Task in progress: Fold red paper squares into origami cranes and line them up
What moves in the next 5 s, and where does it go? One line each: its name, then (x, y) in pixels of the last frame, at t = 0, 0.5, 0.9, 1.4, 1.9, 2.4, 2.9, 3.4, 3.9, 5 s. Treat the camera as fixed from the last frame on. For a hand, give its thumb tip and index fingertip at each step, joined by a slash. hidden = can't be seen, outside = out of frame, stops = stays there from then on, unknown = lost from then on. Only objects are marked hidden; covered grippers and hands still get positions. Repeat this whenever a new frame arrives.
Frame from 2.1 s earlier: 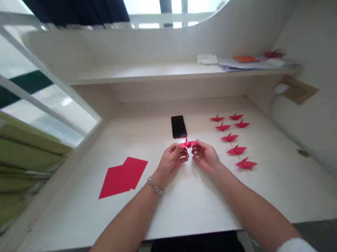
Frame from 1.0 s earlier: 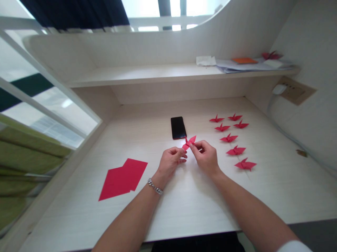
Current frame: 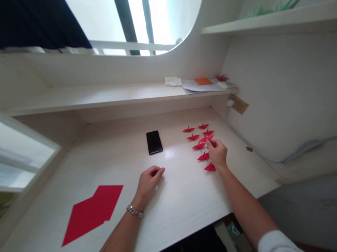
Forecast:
red origami crane: (206, 139) (214, 140) stops
red paper square: (107, 200) (107, 200) (107, 200) (107, 200) (107, 200) (107, 200) (108, 202) (106, 200) (157, 189) (165, 194)
left hand: (164, 169)/(163, 174) (166, 169)/(165, 173) (167, 169)/(165, 173) (167, 169)/(165, 174) (167, 169)/(165, 174) (143, 193)/(142, 189) (106, 203)/(89, 206) (102, 201)/(98, 205) (146, 193)/(155, 195) (148, 200)/(146, 193)
right hand: (208, 140)/(209, 141) (216, 141)/(216, 142) (216, 142)/(216, 141) (216, 142)/(216, 142) (228, 143)/(224, 144) (190, 175)/(188, 180) (190, 178)/(188, 181) (189, 178)/(187, 181) (169, 185)/(169, 181) (181, 182)/(179, 179)

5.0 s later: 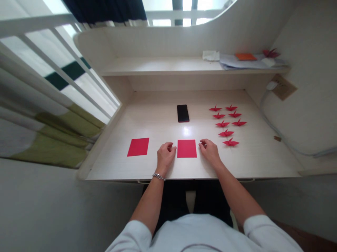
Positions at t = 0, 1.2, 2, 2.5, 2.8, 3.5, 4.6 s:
left hand: (175, 148)/(173, 144) (182, 144)/(178, 137) (185, 149)/(183, 143) (185, 149)/(184, 144) (184, 148)/(184, 145) (184, 149)/(184, 144) (186, 150)/(187, 146)
right hand: (200, 144)/(199, 143) (199, 153)/(193, 148) (194, 147)/(195, 147) (194, 147)/(193, 144) (195, 147)/(194, 145) stops

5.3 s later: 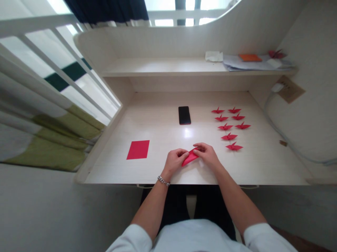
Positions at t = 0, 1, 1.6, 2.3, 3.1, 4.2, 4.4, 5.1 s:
red paper square: (190, 157) (190, 161) (190, 158) (190, 157) (191, 153) (191, 150) stops
right hand: (194, 151)/(193, 146) (193, 151)/(192, 149) (195, 146)/(196, 144) (192, 149)/(191, 153) (192, 150)/(192, 154) (192, 149)/(192, 151) stops

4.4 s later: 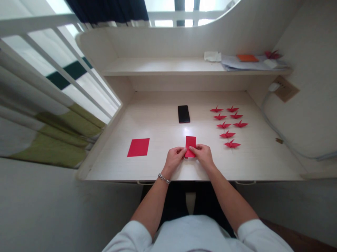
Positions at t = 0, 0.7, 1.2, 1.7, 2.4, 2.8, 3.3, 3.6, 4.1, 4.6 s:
red paper square: (191, 146) (190, 147) (191, 146) (190, 146) (190, 145) (191, 145) (187, 144) (187, 142) stops
left hand: (187, 149)/(188, 153) (186, 150)/(187, 155) (189, 151)/(189, 152) (188, 150)/(188, 154) (189, 151)/(189, 152) (186, 151)/(188, 152) (187, 150)/(186, 150) (188, 149)/(186, 150) (189, 137)/(186, 137) (182, 133)/(178, 131)
right hand: (190, 148)/(191, 149) (191, 147)/(191, 148) (190, 147)/(191, 148) (190, 147)/(191, 149) (189, 148)/(190, 148) (189, 149)/(190, 148) (190, 147)/(191, 151) (190, 146)/(191, 150) (190, 145)/(192, 147) (188, 139)/(188, 140)

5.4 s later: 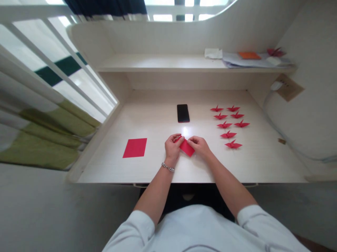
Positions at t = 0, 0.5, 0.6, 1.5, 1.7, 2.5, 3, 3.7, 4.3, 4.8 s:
red paper square: (186, 147) (187, 149) (186, 149) (187, 142) (190, 140) (191, 144) (191, 143) (187, 142) stops
left hand: (184, 138)/(181, 136) (183, 139)/(182, 134) (179, 136)/(177, 132) (182, 135)/(180, 135) (184, 137)/(181, 136) (187, 140)/(187, 143) (191, 138)/(190, 140) (188, 138)/(188, 137) stops
right hand: (188, 142)/(187, 144) (187, 142)/(187, 144) (188, 142)/(188, 144) (196, 140)/(196, 143) (198, 134)/(197, 137) (194, 139)/(193, 140) (194, 138)/(193, 138) (192, 137)/(193, 139) (193, 139)/(192, 136) (194, 138)/(191, 136)

